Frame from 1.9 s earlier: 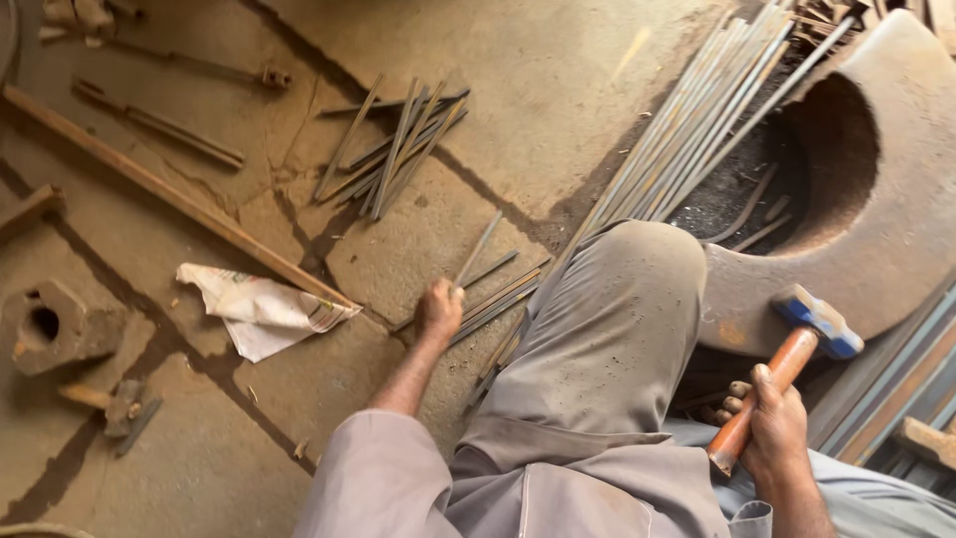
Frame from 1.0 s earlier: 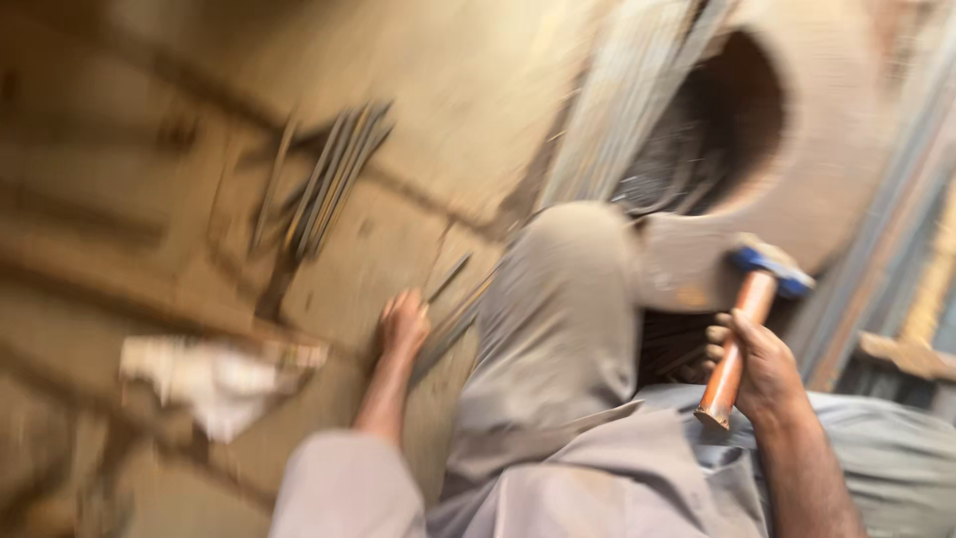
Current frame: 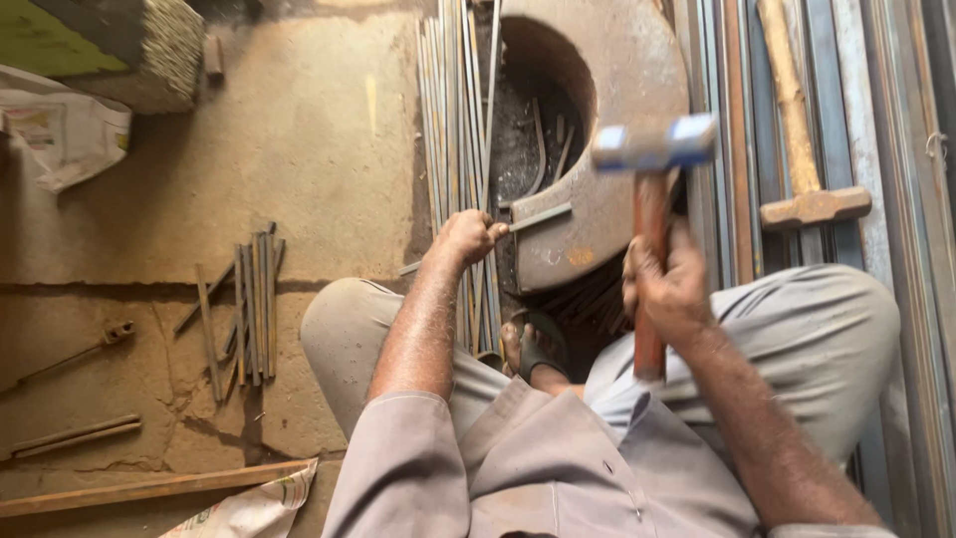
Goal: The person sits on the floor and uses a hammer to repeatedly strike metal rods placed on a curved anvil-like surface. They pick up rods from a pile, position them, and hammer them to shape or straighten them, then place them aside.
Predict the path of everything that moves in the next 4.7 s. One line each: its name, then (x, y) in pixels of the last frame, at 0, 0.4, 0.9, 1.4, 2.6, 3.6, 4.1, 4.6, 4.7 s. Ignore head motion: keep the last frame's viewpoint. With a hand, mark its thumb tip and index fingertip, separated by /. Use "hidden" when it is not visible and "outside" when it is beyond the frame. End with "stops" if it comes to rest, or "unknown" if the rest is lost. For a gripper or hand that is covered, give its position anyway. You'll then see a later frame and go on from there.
blue-headed hammer with orange handle: (651, 224) (621, 238) (624, 237) (615, 235) (640, 286) (636, 287) (648, 235) (631, 205) (625, 237)
short metal rod: (493, 235) (488, 236) (488, 237) (499, 235) (638, 148) (567, 182) (538, 200) stops
left hand: (506, 231)/(493, 238) (508, 227)/(494, 235) (509, 229)/(494, 233) (509, 227)/(497, 237) (630, 150)/(649, 155) (546, 204)/(558, 195) (506, 229)/(528, 197) (505, 218)/(524, 192) (510, 221)/(521, 212)
right hand: (637, 245)/(639, 239) (599, 245)/(611, 240) (601, 249)/(612, 235) (598, 254)/(618, 239) (622, 287)/(625, 292) (618, 289)/(622, 295) (626, 243)/(632, 242) (609, 229)/(626, 214) (603, 252)/(616, 253)

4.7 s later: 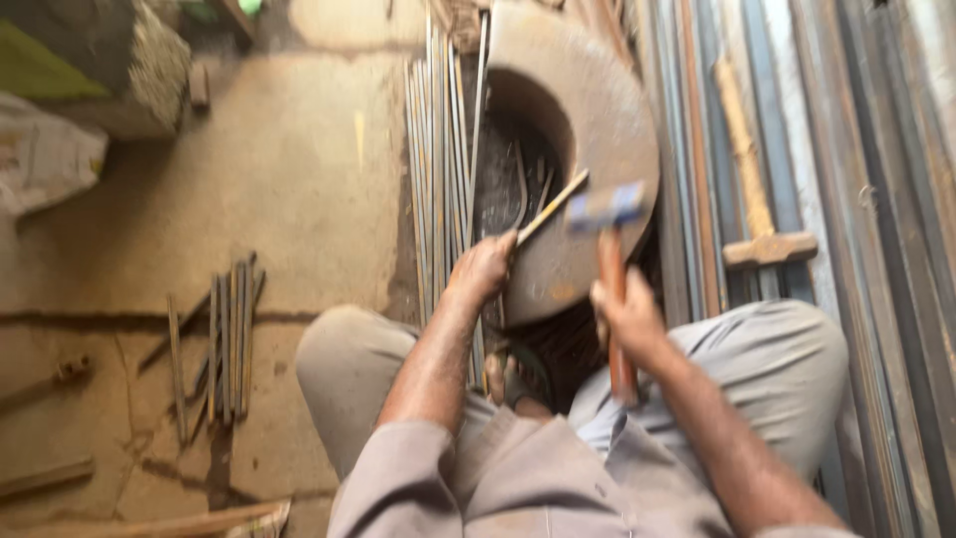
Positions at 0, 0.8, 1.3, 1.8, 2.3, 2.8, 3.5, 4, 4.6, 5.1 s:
blue-headed hammer with orange handle: (612, 272) (613, 282) (612, 272) (613, 276) (617, 274) (600, 299) (646, 209) (619, 220) (622, 232) (609, 296)
short metal rod: (524, 235) (318, 285) hidden hidden hidden hidden hidden hidden hidden hidden
short metal rod: hidden hidden hidden hidden (396, 412) (325, 270) (476, 264) (475, 265) (476, 267) (546, 247)
left hand: (501, 256)/(511, 247) (328, 311)/(328, 305) (290, 382)/(283, 377) (403, 419)/(378, 402) (400, 413)/(387, 412) (305, 272)/(310, 279) (473, 269)/(449, 280) (474, 270)/(445, 284) (474, 280)/(446, 282) (541, 256)/(540, 259)
right hand: (592, 286)/(604, 287) (595, 291)/(604, 297) (596, 286)/(608, 288) (598, 290)/(611, 293) (606, 280)/(607, 287) (590, 291)/(585, 303) (626, 236)/(637, 221) (599, 246)/(617, 235) (604, 255)/(629, 238) (598, 295)/(600, 304)

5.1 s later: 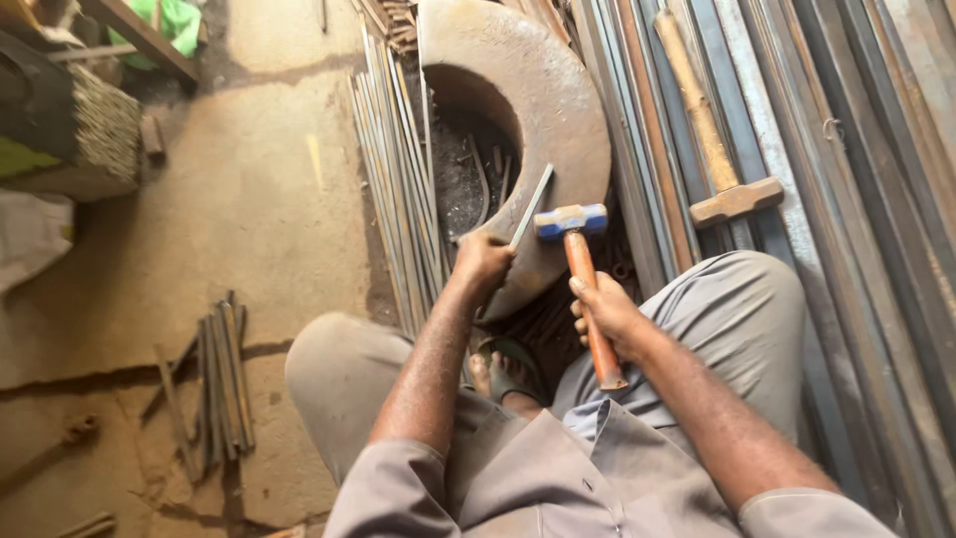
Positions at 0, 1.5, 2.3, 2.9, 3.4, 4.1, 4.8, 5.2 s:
blue-headed hammer with orange handle: (584, 278) (588, 276) (591, 138) (560, 190) (583, 294) (584, 299) (582, 298) (584, 267)
short metal rod: (517, 239) (505, 215) (512, 201) (510, 203) (542, 196) (572, 166) (512, 196) (516, 190)
left hand: (513, 249)/(514, 251) (507, 241)/(498, 231) (505, 221)/(495, 230) (498, 225)/(496, 231) (541, 219)/(536, 228) (569, 179)/(580, 173) (488, 221)/(496, 226) (502, 217)/(494, 228)
right hand: (572, 280)/(577, 288) (574, 277)/(578, 287) (578, 189)/(596, 156) (561, 200)/(575, 185) (572, 309)/(579, 317) (570, 313)/(575, 314) (569, 310)/(575, 316) (573, 288)/(578, 292)

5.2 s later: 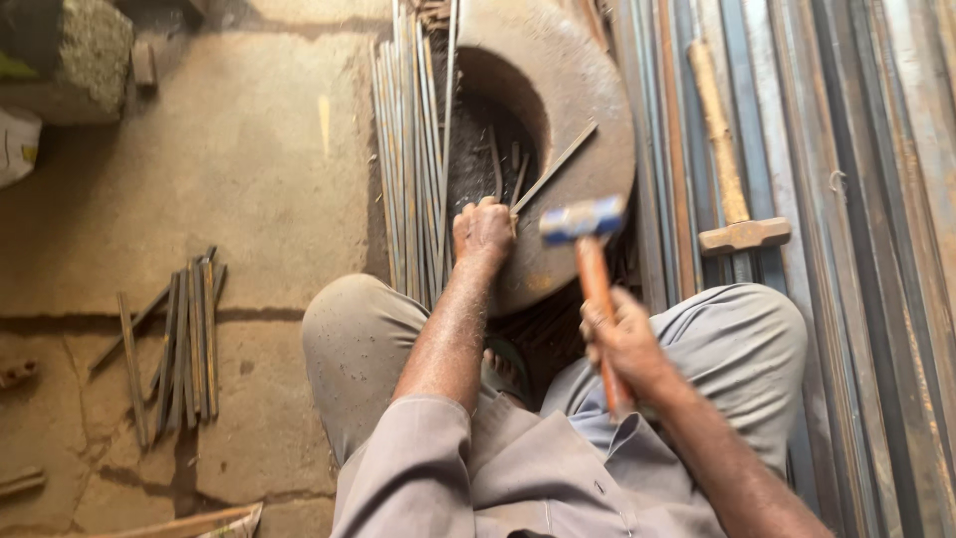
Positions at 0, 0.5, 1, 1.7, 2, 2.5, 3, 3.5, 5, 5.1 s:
blue-headed hammer with orange handle: (596, 284) (571, 211) (576, 287) (583, 265) (581, 265) (610, 251) (598, 273) (576, 289) (588, 231) (551, 266)
short metal rod: (530, 194) (524, 191) (493, 164) (335, 367) (265, 342) (223, 345) stops
short metal rod: hidden hidden hidden hidden hidden (381, 405) (313, 409) (433, 246) (439, 265) (441, 264)
left hand: (513, 219)/(503, 229) (511, 215)/(503, 223) (473, 182)/(471, 179) (341, 389)/(335, 387) (266, 376)/(262, 376) (390, 417)/(369, 412) (335, 400)/(323, 402) (431, 244)/(421, 259) (446, 272)/(419, 280) (445, 272)/(415, 284)
right hand: (583, 304)/(586, 308) (569, 245)/(588, 227) (562, 303)/(568, 306) (567, 294)/(575, 292) (564, 294)/(574, 290) (616, 265)/(609, 270) (595, 267)/(584, 274) (556, 287)/(561, 291) (564, 255)/(582, 234) (551, 275)/(568, 262)

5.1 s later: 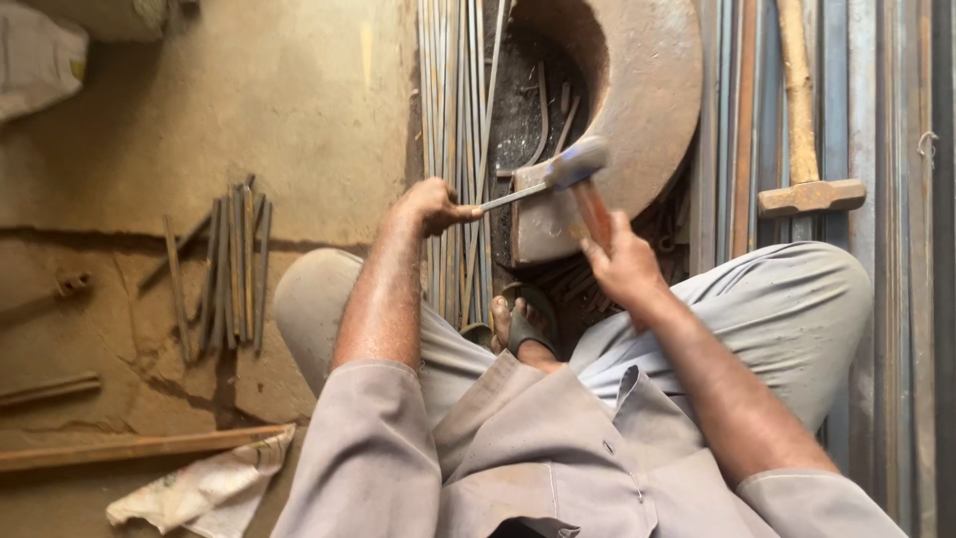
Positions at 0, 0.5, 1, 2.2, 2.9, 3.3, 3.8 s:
blue-headed hammer with orange handle: (595, 214) (769, 221) (733, 176) (705, 138) outside (684, 135) (708, 142)
short metal rod: (478, 208) (579, 183) (651, 133) (581, 129) (576, 121) (617, 119) (656, 72)
left hand: (482, 216)/(451, 226) (567, 200)/(563, 188) (636, 134)/(646, 129) (567, 149)/(563, 149) (564, 144)/(559, 149) (612, 135)/(610, 144) (642, 84)/(657, 92)
right hand: (594, 223)/(613, 211) (615, 243)/(615, 251) (620, 242)/(620, 250) (639, 232)/(629, 237) (633, 157)/(650, 147) (626, 239)/(622, 252) (626, 238)/(619, 251)

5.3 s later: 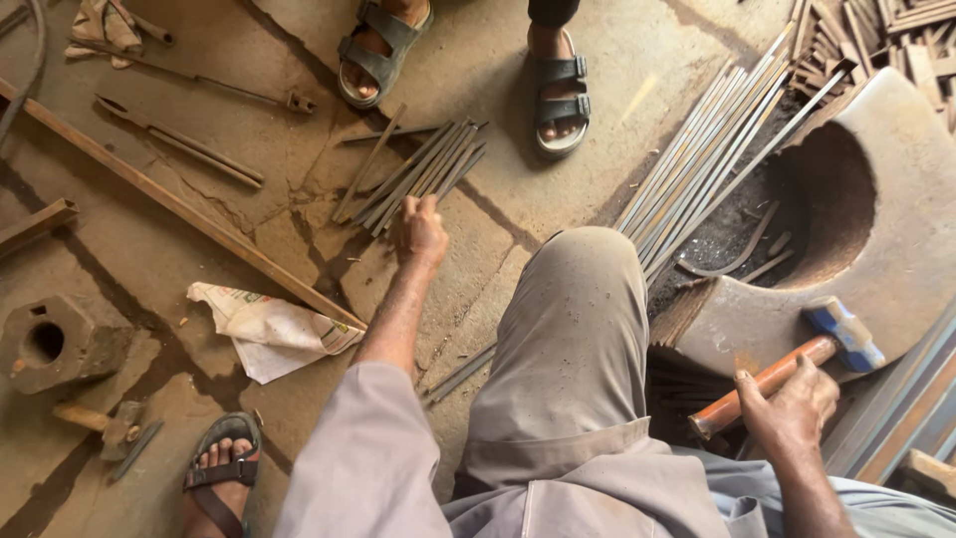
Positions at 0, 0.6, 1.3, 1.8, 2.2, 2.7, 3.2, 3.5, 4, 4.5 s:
blue-headed hammer with orange handle: (789, 368) (850, 394) (850, 394) (850, 394) (850, 394) (850, 394) (819, 394) (873, 443) (881, 462) outside
short metal rod: (439, 194) (447, 212) stops
short metal rod: hidden hidden hidden hidden hidden (502, 356) (504, 358) (553, 333) (674, 271) (643, 283)
left hand: (437, 215)/(438, 199) (474, 311)/(497, 309) outside unknown
right hand: (739, 373)/(810, 353) (715, 308)/(722, 302) (878, 323)/(879, 300) outside outside (800, 405)/(824, 408) (789, 392)/(795, 402) (804, 424)/(800, 421) (807, 400)/(790, 402) (820, 382)/(864, 368)

